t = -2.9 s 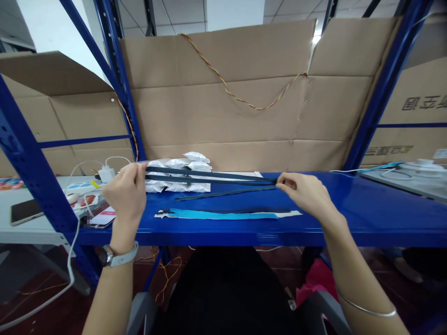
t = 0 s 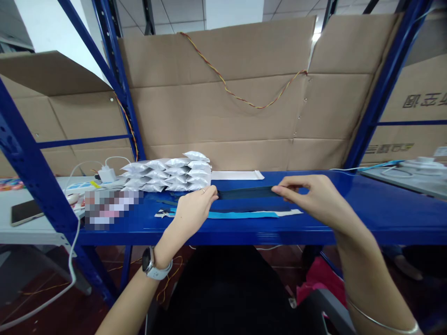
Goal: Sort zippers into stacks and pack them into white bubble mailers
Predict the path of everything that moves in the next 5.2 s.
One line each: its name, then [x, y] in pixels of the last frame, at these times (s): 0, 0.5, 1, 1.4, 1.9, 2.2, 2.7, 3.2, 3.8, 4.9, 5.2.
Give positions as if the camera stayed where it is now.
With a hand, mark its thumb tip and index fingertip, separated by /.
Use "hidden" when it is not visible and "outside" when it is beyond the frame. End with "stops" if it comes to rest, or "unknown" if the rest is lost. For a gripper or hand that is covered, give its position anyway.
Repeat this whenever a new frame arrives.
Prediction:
dark gray-green zipper: [222, 195] [234, 184] [240, 177] [235, 189] [234, 210] stops
dark gray-green zipper: [225, 193] [225, 193] [225, 193] [225, 193] [225, 193] [225, 193] [224, 195] [245, 195] [242, 196] [238, 198] [228, 186]
left hand: [218, 197]/[214, 200] [185, 184]/[182, 188] [166, 182]/[163, 185] [161, 193]/[159, 196] [169, 196]/[177, 193] [174, 203]/[182, 200] [182, 189]/[184, 191] [227, 199]/[236, 197] [227, 201]/[238, 199] [216, 196]/[226, 189] [184, 180]/[189, 174]
right hand: [269, 188]/[278, 201] [297, 179]/[308, 192] [318, 176]/[329, 187] [307, 184]/[319, 195] [293, 193]/[296, 191] [294, 194]/[295, 191] [284, 197]/[284, 191] [231, 205]/[231, 210] [230, 208]/[234, 209] [251, 203]/[256, 207] [274, 192]/[278, 197]

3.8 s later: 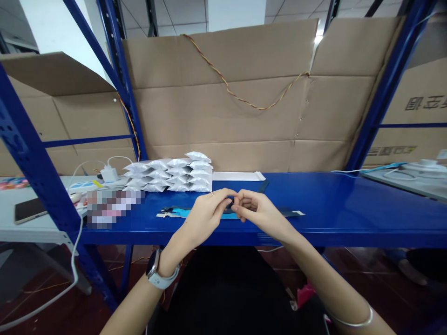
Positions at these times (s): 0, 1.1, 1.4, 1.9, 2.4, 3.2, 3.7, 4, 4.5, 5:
dark gray-green zipper: [244, 196] [240, 198] [230, 187] [216, 178] [214, 194] [195, 198] [194, 200] [192, 200] [194, 201] [238, 181]
left hand: [230, 200]/[240, 199] [218, 196]/[229, 189] [186, 179]/[192, 173] [141, 172]/[145, 166] [149, 181]/[153, 180] [239, 210]/[233, 211] [237, 212]/[234, 217] [235, 208]/[233, 210] [233, 208]/[234, 204] [190, 189]/[188, 185]
right hand: [232, 208]/[237, 209] [253, 203]/[258, 207] [276, 193]/[280, 197] [298, 187]/[303, 191] [279, 195]/[282, 199] [244, 206]/[240, 201] [246, 211]/[235, 204] [245, 208]/[235, 200] [254, 207]/[242, 199] [308, 177]/[306, 164]

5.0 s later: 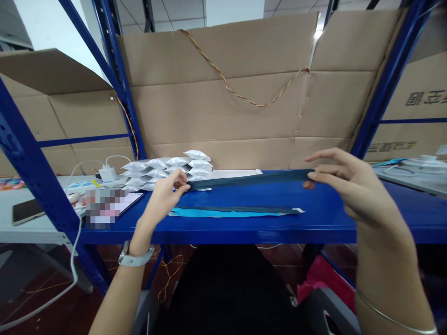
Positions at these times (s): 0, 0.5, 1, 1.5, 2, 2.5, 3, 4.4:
dark gray-green zipper: [237, 180] [239, 174] [237, 203] [234, 209] hidden hidden hidden hidden
bundle of blue, white and dark zippers: [229, 213] [229, 213] [229, 213] [229, 213] [226, 209] [248, 168] [274, 192] [336, 163]
white bubble mailer: [236, 173] [236, 173] [236, 173] [236, 173] [236, 173] [236, 173] [236, 173] [247, 172]
left hand: [189, 187]/[187, 184] [154, 182]/[150, 178] [170, 200]/[172, 202] [207, 213]/[211, 201] [212, 212]/[211, 214] [232, 183]/[230, 195] [260, 195]/[261, 194] [262, 177]/[258, 176]
right hand: [308, 174]/[306, 161] [330, 168]/[333, 154] [308, 194]/[299, 190] [246, 211]/[241, 197] [235, 209]/[235, 209] [250, 181]/[249, 194] [257, 175]/[250, 184] [323, 183]/[321, 192]

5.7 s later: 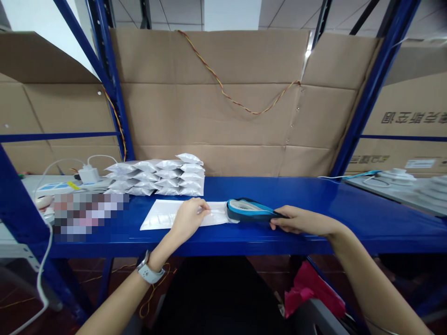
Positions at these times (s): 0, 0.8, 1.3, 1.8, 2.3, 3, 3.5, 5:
bundle of blue, white and dark zippers: [255, 212] [255, 216] [259, 213] [262, 212] [260, 212] [260, 211] [258, 216] [247, 218]
white bubble mailer: [187, 214] [188, 219] [181, 220] stops
left hand: [208, 211]/[211, 213] [209, 212]/[213, 209] [254, 226]/[250, 203] [261, 231]/[246, 212] [253, 217]/[245, 216] [251, 219]/[245, 207] [250, 212]/[250, 210] [208, 219]/[210, 218]
right hand: [271, 220]/[274, 228] [270, 229]/[278, 232] [275, 223]/[275, 227] [278, 220]/[276, 223] [264, 226]/[252, 203] [249, 212]/[251, 213] [246, 217]/[251, 216] [235, 215]/[232, 216]

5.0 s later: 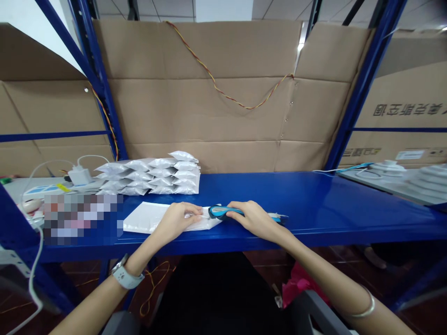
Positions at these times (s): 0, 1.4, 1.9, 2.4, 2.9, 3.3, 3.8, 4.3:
bundle of blue, white and dark zippers: [241, 215] [237, 214] [234, 216] [228, 215] hidden hidden hidden hidden
white bubble mailer: [171, 218] [178, 219] [180, 223] [179, 220] [179, 222] [182, 208] [234, 217] [228, 256]
left hand: [202, 217]/[204, 216] [211, 218]/[211, 211] [219, 221]/[220, 213] [213, 214]/[217, 213] [211, 211]/[215, 211] [199, 191]/[201, 187] [230, 208]/[214, 178] [214, 202]/[211, 184]
right hand: [229, 212]/[226, 214] [255, 219]/[246, 209] [233, 225]/[224, 218] [226, 220]/[224, 218] [230, 222]/[224, 223] [241, 189]/[237, 177] [242, 204]/[230, 181] [230, 206]/[230, 190]

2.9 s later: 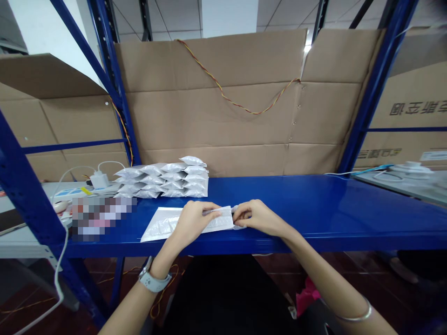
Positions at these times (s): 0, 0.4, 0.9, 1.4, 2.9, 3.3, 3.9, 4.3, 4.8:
white bubble mailer: [190, 222] [193, 209] [243, 218] [238, 256] [153, 157] [154, 159] [171, 163] stops
left hand: [221, 212]/[225, 212] [211, 192]/[211, 189] [240, 208]/[224, 180] [225, 203]/[221, 186] unknown
right hand: [239, 223]/[234, 224] [249, 191]/[246, 179] [251, 204]/[239, 184] [240, 206]/[239, 192] [172, 159]/[162, 155] [165, 159]/[161, 159] [193, 166]/[183, 162] [222, 154]/[220, 147] [221, 176]/[215, 173]

